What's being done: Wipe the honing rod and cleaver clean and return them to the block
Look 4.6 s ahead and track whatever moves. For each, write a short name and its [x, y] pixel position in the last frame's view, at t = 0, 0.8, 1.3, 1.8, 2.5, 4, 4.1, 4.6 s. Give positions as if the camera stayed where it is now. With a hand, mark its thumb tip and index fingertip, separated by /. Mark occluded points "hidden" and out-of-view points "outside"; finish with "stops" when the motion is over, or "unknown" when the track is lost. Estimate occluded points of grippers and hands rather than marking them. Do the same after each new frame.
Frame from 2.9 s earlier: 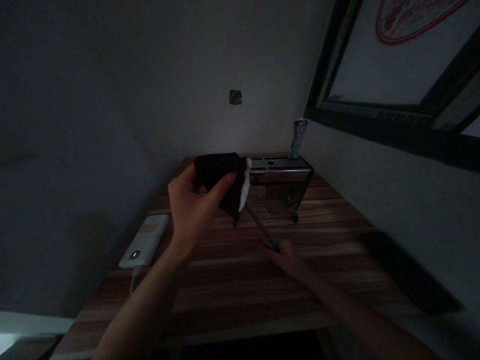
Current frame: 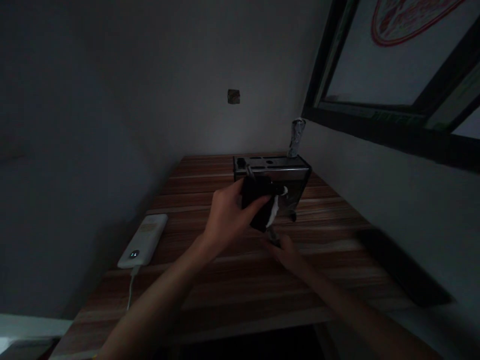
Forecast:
black and white cleaning cloth: [261, 200] [218, 176] [193, 166] [212, 175] [260, 238] [262, 244] stops
steel honing rod with black handle: [269, 231] [253, 220] [255, 219] [281, 197] [333, 111] [308, 106] [302, 104] [275, 127]
left hand: [266, 197]/[259, 190] [225, 170]/[216, 165] [203, 157]/[197, 152] [219, 166]/[216, 160] [256, 229]/[255, 222] [261, 236]/[260, 226] stops
right hand: [261, 241]/[270, 250] [259, 245]/[271, 254] [261, 248]/[273, 254] [291, 226]/[292, 222] [376, 114]/[374, 102] [335, 45]/[349, 54] [320, 50]/[332, 55] [274, 98]/[279, 99]

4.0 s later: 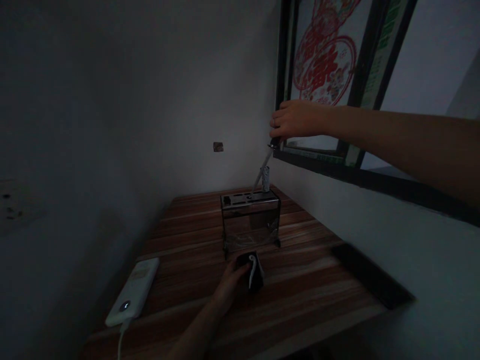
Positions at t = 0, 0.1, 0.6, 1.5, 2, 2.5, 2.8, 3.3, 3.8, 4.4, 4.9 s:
black and white cleaning cloth: [252, 272] [252, 271] [253, 273] [253, 275] [254, 275] [251, 274] [250, 269] [246, 267] [244, 260] [236, 256] [243, 275]
steel honing rod with black handle: [267, 159] [263, 158] [248, 173] [249, 197] [249, 197] [251, 191] stops
left hand: [250, 264]/[249, 255] [250, 264]/[249, 256] [252, 265]/[250, 258] [254, 267]/[251, 258] [253, 268]/[251, 259] [251, 266]/[249, 258] [247, 261]/[245, 249] [236, 253]/[242, 248] [237, 263]/[237, 242] [228, 257]/[228, 238] [237, 260]/[241, 254]
right hand: [273, 131]/[283, 132] [266, 132]/[274, 132] [245, 156]/[249, 156] [247, 190]/[249, 190] [247, 189]/[248, 190] [252, 190]/[242, 195] [266, 198]/[255, 201] [258, 246]/[256, 242] [253, 256]/[250, 248] [262, 265]/[246, 246] [259, 277]/[239, 269]

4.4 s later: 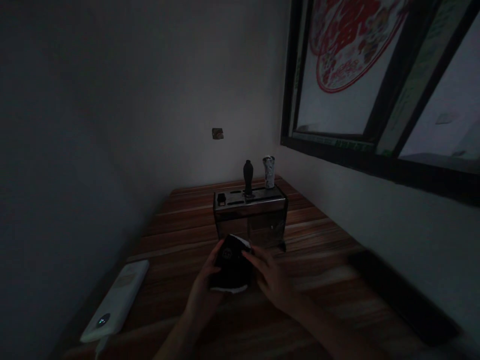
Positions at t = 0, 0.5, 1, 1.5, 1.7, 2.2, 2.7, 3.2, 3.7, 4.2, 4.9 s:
black and white cleaning cloth: [232, 265] [240, 288] [246, 288] [241, 288] [242, 287] [242, 291] [242, 292] [242, 291] [243, 289] [262, 259] [284, 246]
steel cleaver with patterned silver handle: [269, 182] [269, 182] [269, 182] [269, 182] [269, 182] [262, 167] [259, 181] [253, 161] [253, 112] [247, 206] [254, 236]
left hand: [222, 267]/[223, 242] [233, 269]/[239, 259] [269, 201]/[270, 196] [279, 175]/[282, 182] [276, 180]/[276, 184] [285, 179]/[285, 173] [278, 171]/[278, 168] [255, 139]/[255, 141] [227, 117]/[213, 116] [253, 253]/[240, 261] [251, 272]/[245, 277]
right hand: [263, 275]/[243, 253] [259, 291]/[234, 282] [257, 290]/[235, 274] [251, 303]/[236, 293] [252, 302]/[237, 293] [253, 299]/[237, 293] [253, 297]/[238, 293] [256, 295]/[238, 292] [253, 296]/[237, 291] [262, 257]/[257, 249] [281, 238]/[279, 239]

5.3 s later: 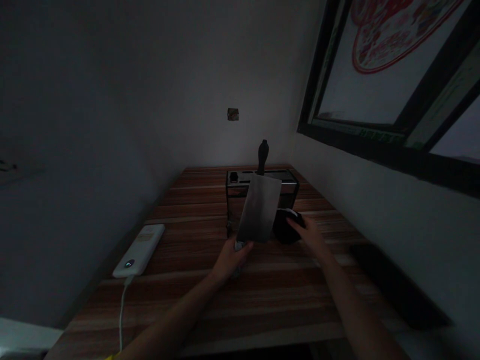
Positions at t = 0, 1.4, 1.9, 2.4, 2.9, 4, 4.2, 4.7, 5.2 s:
black and white cleaning cloth: [287, 226] [271, 187] [257, 219] [247, 247] [252, 232] [270, 191] [264, 201] [252, 242] [251, 243]
steel cleaver with patterned silver handle: [257, 213] [256, 220] [264, 197] [262, 212] [263, 204] [255, 222] [251, 225] [263, 209] [262, 209]
left hand: [254, 243]/[247, 247] [253, 244]/[249, 249] [251, 248]/[252, 247] [245, 247]/[248, 238] [249, 249]/[252, 243] [252, 246]/[252, 242] [251, 246]/[252, 241] stops
right hand: [287, 219]/[288, 224] [261, 202]/[255, 180] [251, 236]/[242, 215] [241, 266]/[232, 245] [245, 248]/[236, 228] [255, 202]/[254, 181] [253, 214]/[250, 193] [245, 260]/[237, 238] [244, 261]/[237, 239]

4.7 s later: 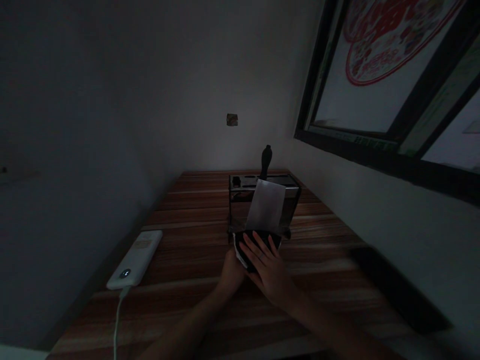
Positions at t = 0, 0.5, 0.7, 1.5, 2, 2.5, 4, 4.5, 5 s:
black and white cleaning cloth: [255, 248] [254, 249] [257, 245] [273, 194] [274, 191] [267, 210] [257, 242] [267, 209] [274, 190]
steel cleaver with patterned silver handle: [264, 214] [264, 214] [265, 212] [256, 227] [257, 225] [252, 231] [264, 211] [250, 231] [257, 225]
right hand: [249, 266]/[240, 244] [248, 268]/[240, 244] [249, 262]/[242, 239] [262, 209]/[257, 185] [263, 203]/[260, 180] [259, 227]/[254, 204] [251, 259]/[242, 236] [257, 225]/[252, 203] [261, 201]/[258, 180]

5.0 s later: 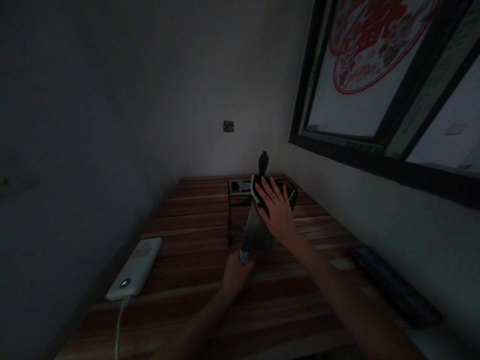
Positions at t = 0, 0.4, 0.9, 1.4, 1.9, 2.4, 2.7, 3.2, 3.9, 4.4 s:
black and white cleaning cloth: [271, 194] [271, 196] [265, 219] [260, 242] [259, 243] [258, 244] [261, 236] [267, 206] [272, 195] [267, 212]
steel cleaver with patterned silver handle: [257, 228] [256, 229] [251, 236] [263, 213] [262, 217] [263, 214] [264, 209] [252, 233] [256, 230] [252, 235]

